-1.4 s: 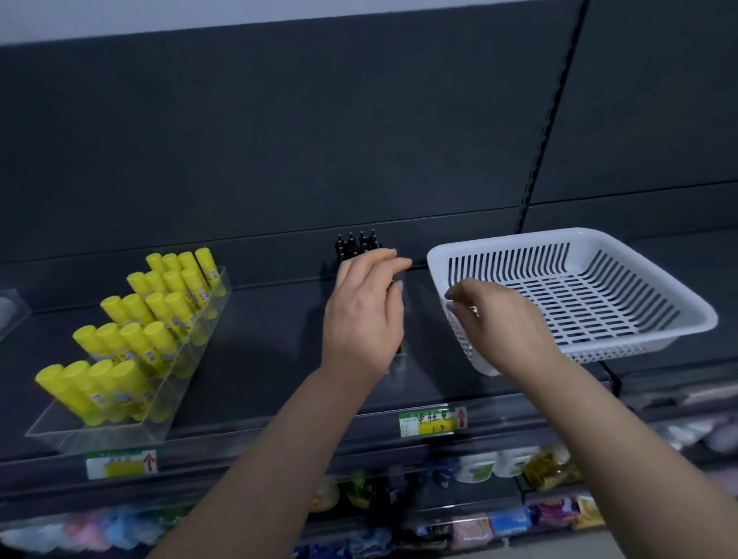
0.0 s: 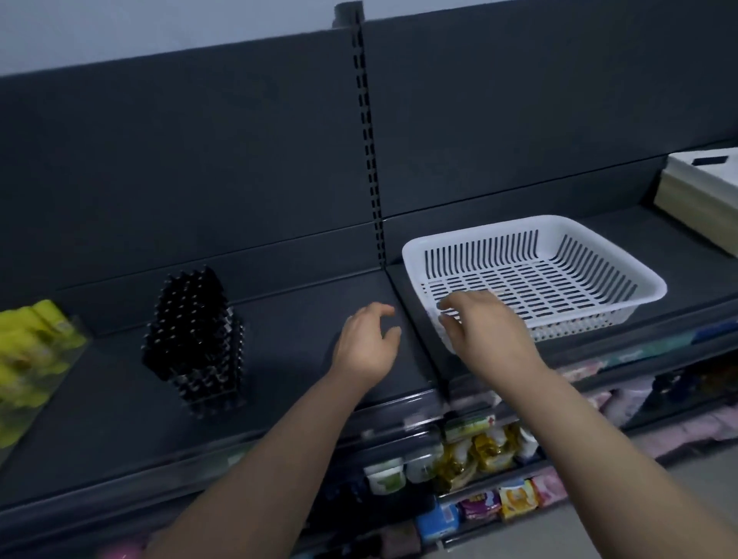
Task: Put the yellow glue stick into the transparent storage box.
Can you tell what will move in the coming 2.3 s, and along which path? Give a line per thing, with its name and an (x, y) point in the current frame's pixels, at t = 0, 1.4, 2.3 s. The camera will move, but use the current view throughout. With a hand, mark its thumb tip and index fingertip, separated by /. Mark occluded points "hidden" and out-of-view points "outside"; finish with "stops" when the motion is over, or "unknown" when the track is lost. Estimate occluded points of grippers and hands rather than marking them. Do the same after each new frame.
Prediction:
white slotted plastic basket: (533, 284) (508, 282) (508, 282)
clear holder of black pens: (196, 339) (231, 339) (242, 337)
left hand: (395, 323)/(389, 304) (215, 403)/(215, 372) (210, 409)/(206, 371)
right hand: (443, 310)/(441, 299) (275, 396)/(258, 371) (317, 380)/(298, 360)

